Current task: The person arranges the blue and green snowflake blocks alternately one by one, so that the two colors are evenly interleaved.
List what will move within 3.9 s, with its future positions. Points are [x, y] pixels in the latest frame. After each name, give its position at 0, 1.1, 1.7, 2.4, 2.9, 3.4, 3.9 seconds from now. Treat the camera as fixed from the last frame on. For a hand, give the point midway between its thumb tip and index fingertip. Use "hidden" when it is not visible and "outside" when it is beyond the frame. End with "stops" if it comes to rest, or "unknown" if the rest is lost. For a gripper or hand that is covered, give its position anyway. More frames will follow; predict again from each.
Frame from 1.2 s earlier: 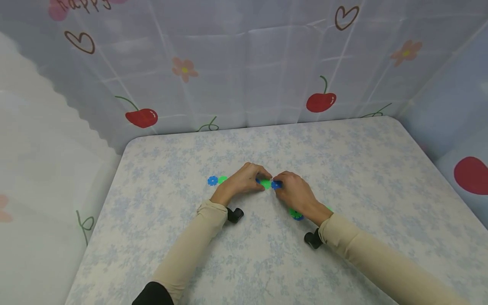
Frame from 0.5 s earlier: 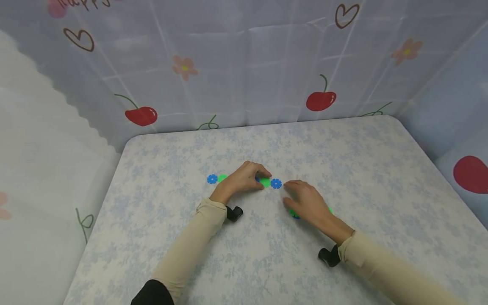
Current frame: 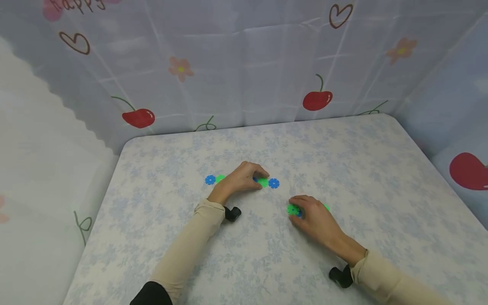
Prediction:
green snowflake block: [294, 209] [292, 205] [286, 189] [285, 184] stops
left hand: [268, 182] [278, 183] stops
right hand: [292, 209] [290, 205] [284, 188] [285, 184] stops

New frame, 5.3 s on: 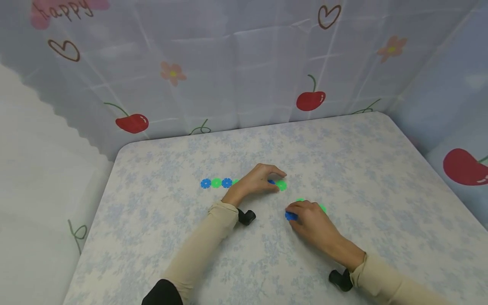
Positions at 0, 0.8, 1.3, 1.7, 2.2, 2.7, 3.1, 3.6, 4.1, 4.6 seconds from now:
blue snowflake block: [291, 215] [290, 220] [290, 221] [289, 221] [291, 199] [292, 186] stops
right hand: [291, 216] [290, 221] [288, 222] [288, 221] [291, 200] [292, 187] stops

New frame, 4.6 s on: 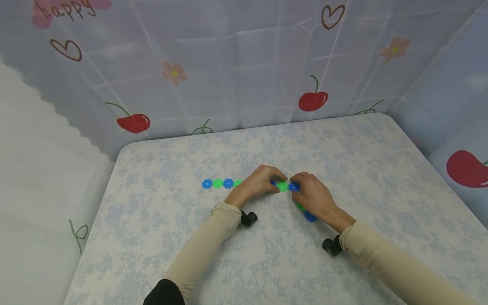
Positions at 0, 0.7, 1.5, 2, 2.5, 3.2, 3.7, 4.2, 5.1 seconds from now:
green snowflake block: [300, 207] [300, 207] [300, 207] [303, 205] [300, 208] [305, 195] [306, 187] stops
left hand: [285, 186] [285, 185] [297, 186] [299, 186] unknown
right hand: [294, 186] [305, 201] [308, 211] [303, 207] [300, 209] [305, 197] [306, 189] [306, 189] [311, 199]

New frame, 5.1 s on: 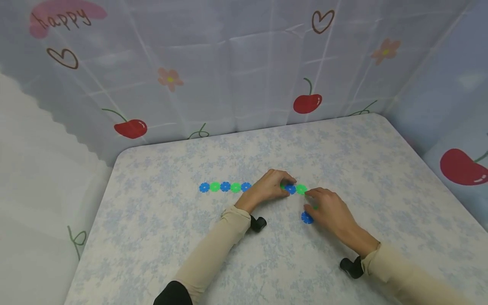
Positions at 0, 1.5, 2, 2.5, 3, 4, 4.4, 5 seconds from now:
blue snowflake block: [307, 217] [310, 227] [314, 208] [315, 190] stops
left hand: [295, 189] [307, 188] [307, 188] [307, 188] [306, 188] [307, 188] [308, 188] [319, 188]
right hand: [308, 200] [310, 229] [314, 209] [316, 191] [315, 189] [320, 192] [320, 210] [318, 215]

